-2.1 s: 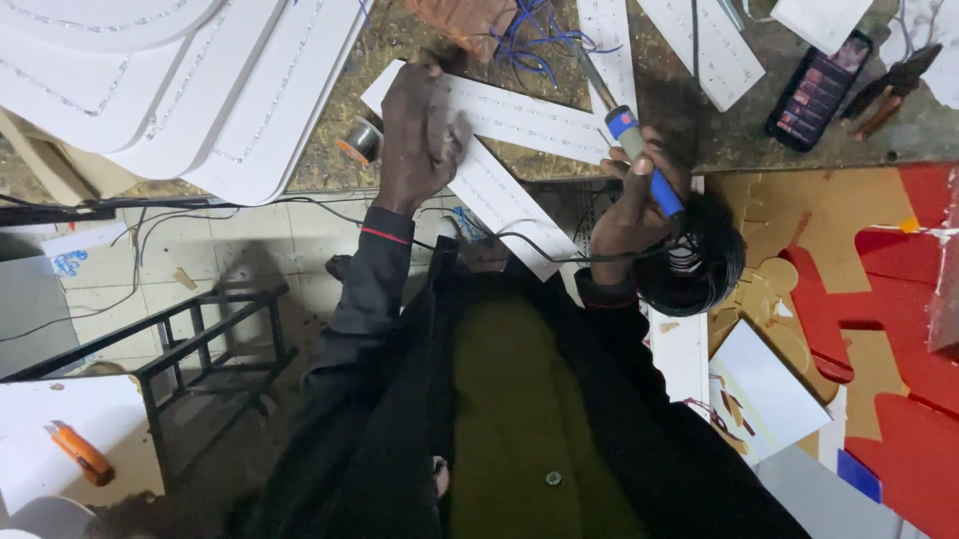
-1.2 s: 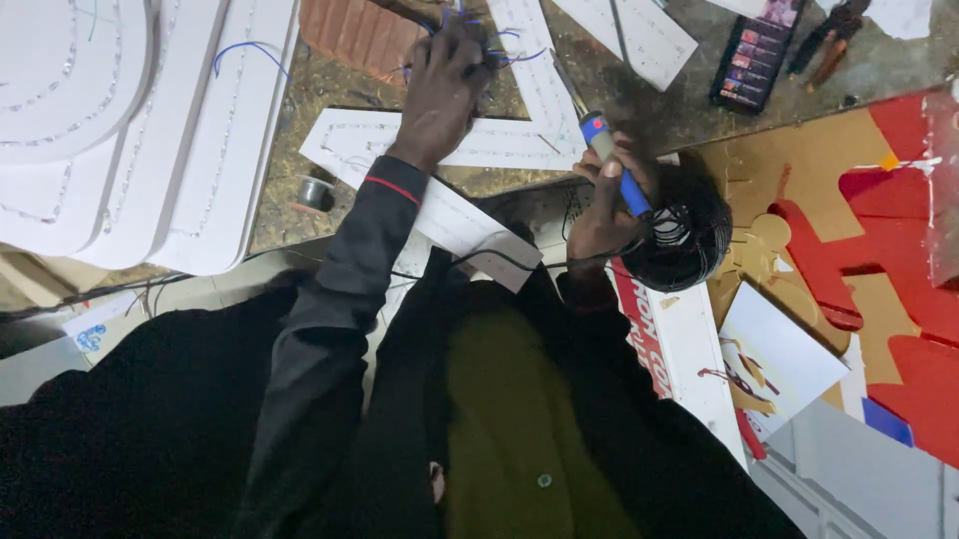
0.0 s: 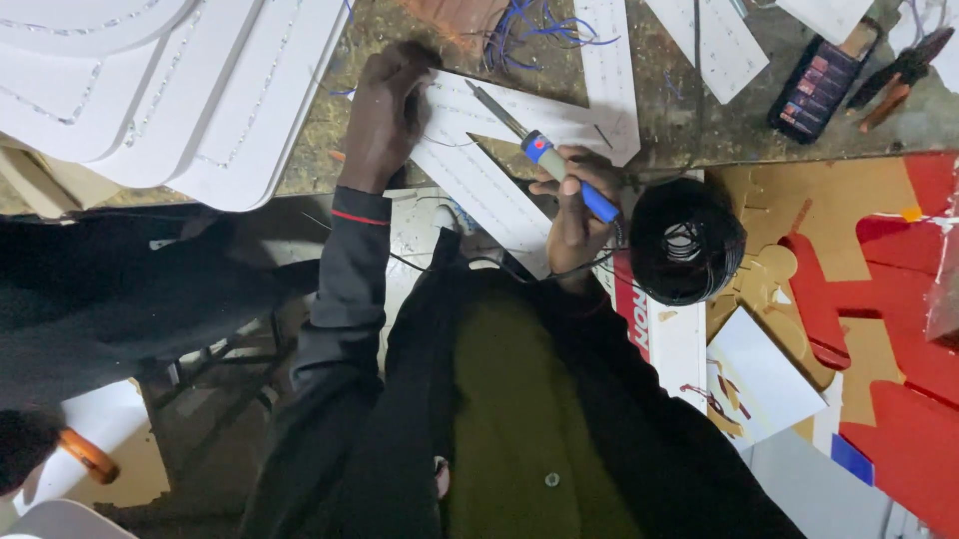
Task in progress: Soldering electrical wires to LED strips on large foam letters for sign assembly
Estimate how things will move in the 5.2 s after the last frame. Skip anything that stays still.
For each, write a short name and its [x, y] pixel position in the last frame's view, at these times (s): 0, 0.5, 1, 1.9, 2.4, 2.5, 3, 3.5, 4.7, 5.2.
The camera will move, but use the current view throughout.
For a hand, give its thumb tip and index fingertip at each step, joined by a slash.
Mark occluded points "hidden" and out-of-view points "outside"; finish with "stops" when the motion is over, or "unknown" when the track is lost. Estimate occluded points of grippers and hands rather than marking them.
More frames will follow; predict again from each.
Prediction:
blue-handled soldering iron: [541, 150] [519, 146] [510, 142] stops
short blue lead wire: [345, 91] [344, 77] [342, 76] stops
right hand: [569, 182]/[567, 166] [545, 173]/[543, 159] [536, 167]/[534, 157] stops

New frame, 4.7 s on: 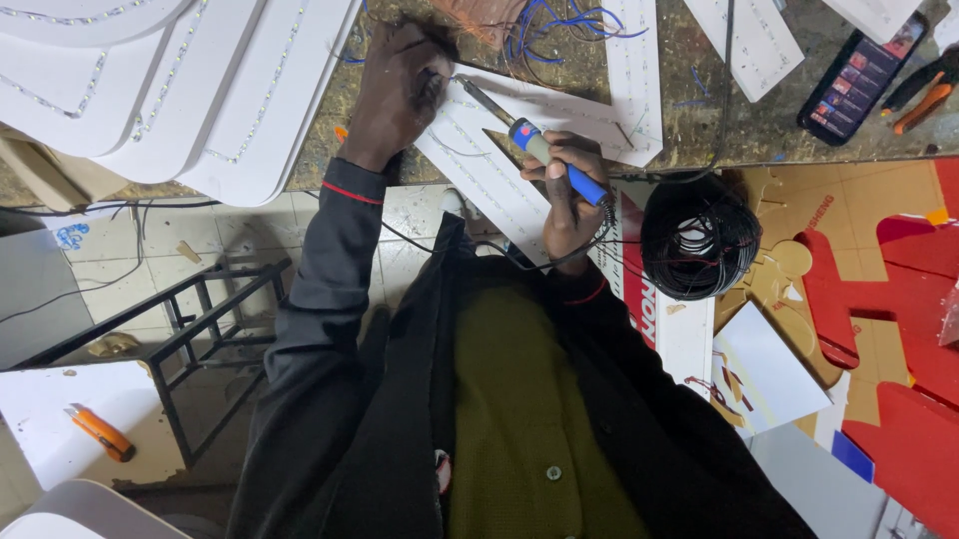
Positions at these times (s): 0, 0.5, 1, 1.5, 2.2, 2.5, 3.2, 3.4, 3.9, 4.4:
blue-handled soldering iron: [527, 136] [530, 138] [534, 142] [531, 141] [607, 132] [654, 118] [698, 123] [694, 116] [667, 128] [647, 142]
short blue lead wire: [354, 60] [356, 60] [355, 60] [352, 59] [355, 57] [382, 51] stops
short dark lead wire: hidden hidden hidden hidden hidden hidden hidden outside outside [387, 6]
left hand: [438, 72]/[446, 81] [434, 74]/[446, 79] [437, 74]/[446, 80] [441, 72]/[446, 78] [438, 73]/[447, 43] [521, 55]/[517, 65] [621, 22]/[622, 19] outside outside [392, 8]/[405, 9]
right hand: [555, 165]/[551, 155] [559, 168]/[555, 156] [562, 170]/[556, 159] [559, 172]/[555, 159] [621, 176]/[624, 160] [658, 166]/[663, 149] [698, 165]/[703, 153] [696, 161]/[699, 149] [669, 175]/[672, 160] [654, 193]/[657, 175]

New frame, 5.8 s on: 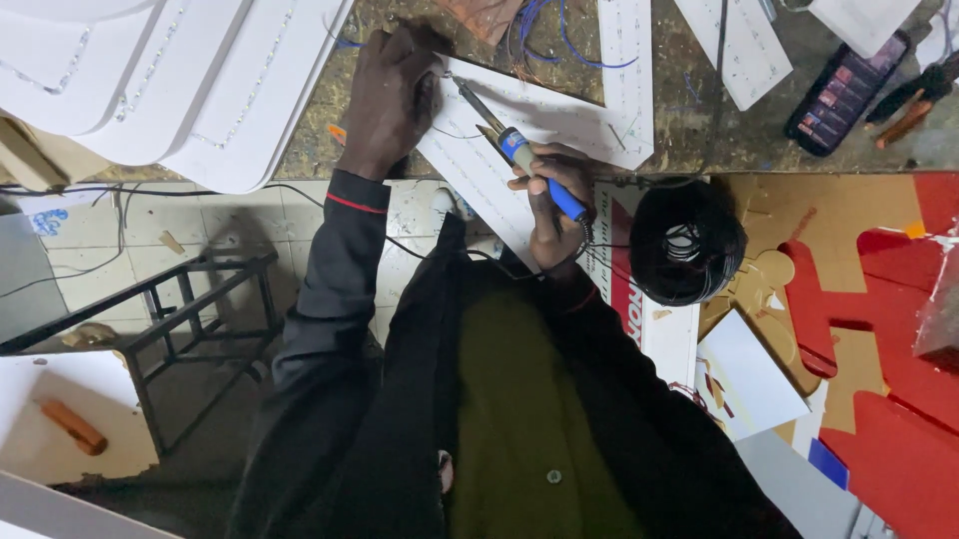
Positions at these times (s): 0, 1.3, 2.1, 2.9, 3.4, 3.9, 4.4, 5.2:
blue-handled soldering iron: [515, 147] [513, 147] [518, 144] [522, 145] [543, 135] [541, 125] [573, 123] [455, 100]
short dark lead wire: [405, 27] [406, 32] [408, 35] [413, 34] [430, 70] [435, 77] [423, 59] [423, 59]
left hand: [431, 77]/[438, 76] [434, 84]/[437, 70] [423, 94]/[435, 70] [436, 88]/[439, 71] [431, 84]/[428, 65] [429, 73]/[434, 51] [409, 89]/[425, 74] [480, 118]/[496, 138]
right hand: [534, 185]/[531, 169] [536, 179]/[531, 167] [544, 180]/[538, 165] [548, 176]/[543, 165] [579, 156]/[576, 146] [581, 144]/[577, 135] [615, 148]/[607, 138] [503, 202]/[534, 161]

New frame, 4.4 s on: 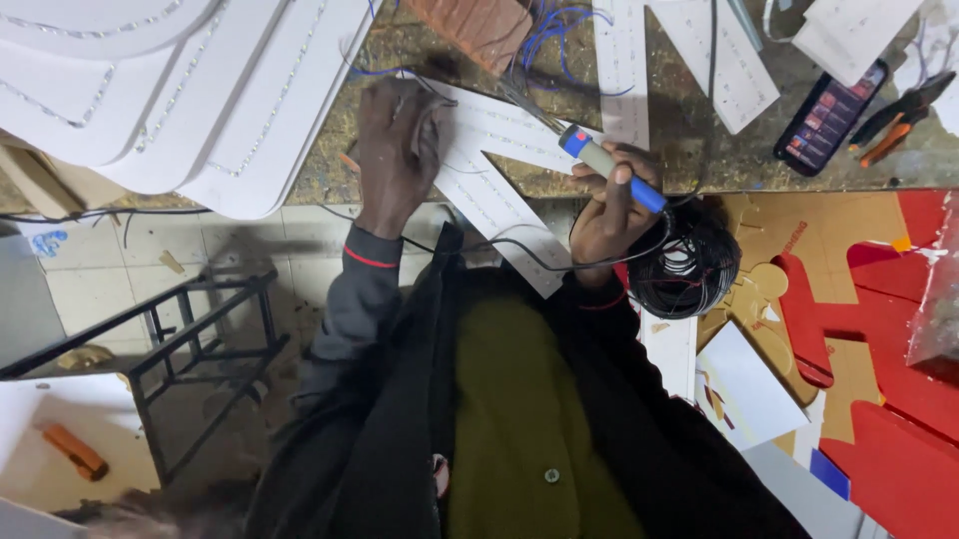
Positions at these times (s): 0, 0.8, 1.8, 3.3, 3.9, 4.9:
blue-handled soldering iron: [580, 145] [467, 125] [426, 184] [341, 121] [355, 125] [316, 95]
white foam letter M with LED strips: [617, 135] [617, 135] [678, 163] [668, 299] [677, 335] [504, 250]
short blue lead wire: [382, 70] [382, 70] [382, 70] [460, 215] [467, 182] [98, 205]
short dark lead wire: [427, 90] [427, 90] [427, 90] [447, 104] [452, 32] outside
left hand: [424, 116]/[439, 101] [491, 141]/[505, 160] [453, 193]/[443, 180] [361, 141]/[358, 104] [376, 143]/[372, 106] [356, 154]/[365, 134]
right hand: [621, 169]/[612, 160] [511, 220]/[542, 181] [575, 277]/[591, 222] [563, 401]/[570, 346] [615, 461]/[625, 398] [422, 399]/[400, 372]

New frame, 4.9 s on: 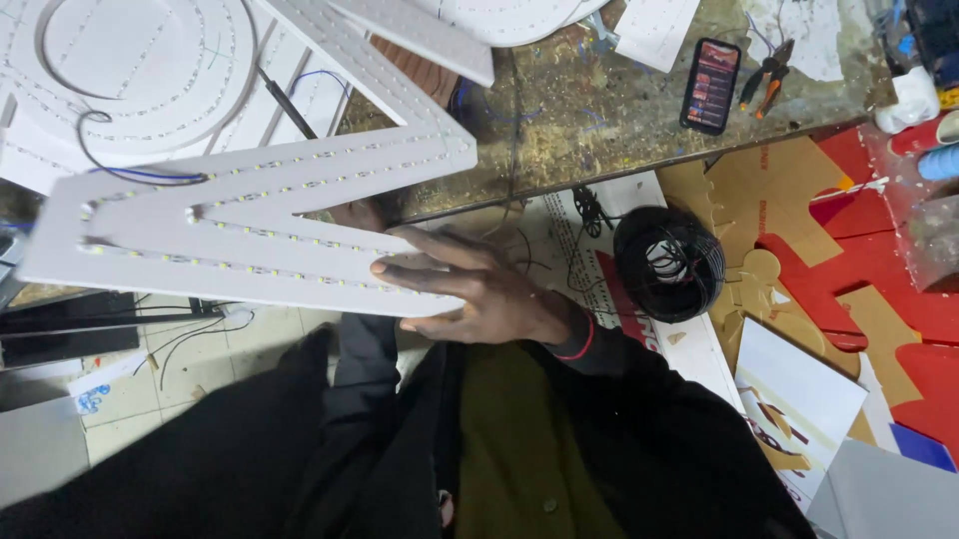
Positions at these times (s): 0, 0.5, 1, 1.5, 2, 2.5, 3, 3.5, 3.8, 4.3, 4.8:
blue-handled soldering iron: [304, 129] [326, 172] [340, 112] [360, 112] [368, 134] [385, 140] [404, 136] [397, 137] stops
white foam letter M with LED strips: [435, 148] [518, 50] outside outside outside stops
bunch of short blue wires: [466, 102] [466, 102] [466, 102] [466, 102] [466, 102] [465, 110] [456, 104] [480, 100] [470, 123] [464, 111] [485, 73]
short blue lead wire: [154, 174] [278, 55] outside hidden hidden hidden hidden hidden hidden hidden hidden
short dark lead wire: [90, 153] [246, 31] outside hidden hidden hidden hidden hidden hidden hidden hidden
left hand: [338, 167]/[345, 157] [323, 148]/[338, 147] [360, 116]/[372, 130] [379, 108]/[382, 131] [387, 132]/[383, 148] [401, 140]/[395, 152] [420, 140]/[408, 143] [415, 139]/[404, 145] stops
right hand: [410, 321]/[379, 271] [449, 210]/[429, 173] [529, 102]/[524, 53] [561, 17]/outside [468, 91]/[436, 52] [483, 120]/[452, 72] [473, 98]/[441, 58] [510, 105]/[495, 66] [495, 140]/[463, 84] [482, 124]/[472, 98] [498, 93]/[498, 74]

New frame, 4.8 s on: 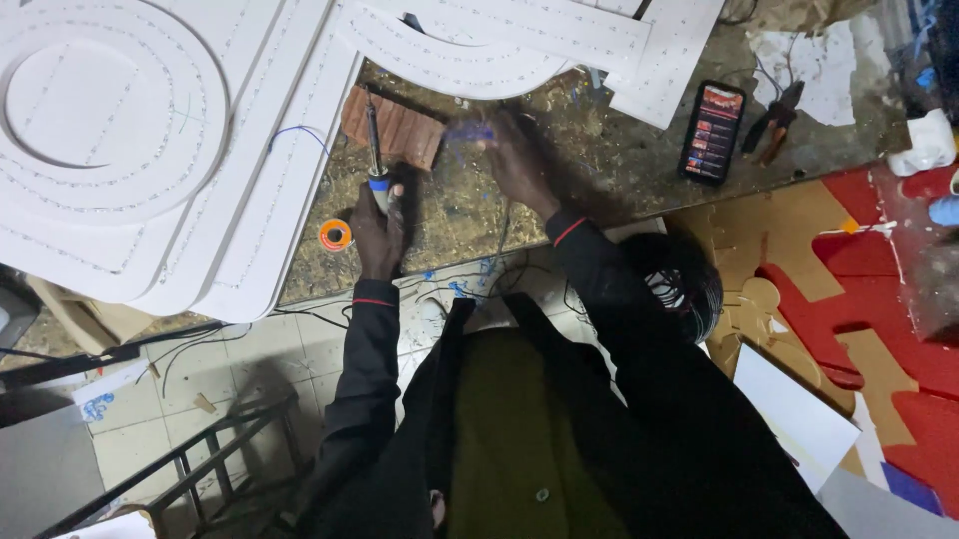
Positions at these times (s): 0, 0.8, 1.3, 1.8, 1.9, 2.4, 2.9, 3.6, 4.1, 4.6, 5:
blue-handled soldering iron: [379, 181] [377, 180] [375, 183] [376, 184] [374, 184] [377, 186] [370, 185] [354, 188] stops
ridged reddish-brown brick: [393, 127] [393, 127] [393, 127] [393, 127] [393, 127] [390, 131] [379, 135] [417, 156] [434, 168] stops
bunch of short blue wires: [470, 133] [570, 140] [621, 140] stops
left hand: [396, 189]/[387, 193] [393, 186]/[385, 189] [392, 189]/[384, 190] [393, 188]/[385, 192] [392, 189]/[384, 193] [394, 187]/[385, 191] [387, 187]/[383, 191] [370, 189]/[370, 191] stops
right hand: [486, 141]/[486, 121] [590, 164]/[586, 125] [521, 155]/[518, 124] [565, 173]/[563, 133] [542, 173]/[534, 134] [417, 136]/[423, 100] [399, 179]/[400, 120] [402, 141]/[397, 117] [377, 133]/[360, 113] [399, 141]/[410, 122] [497, 120]/[487, 103]

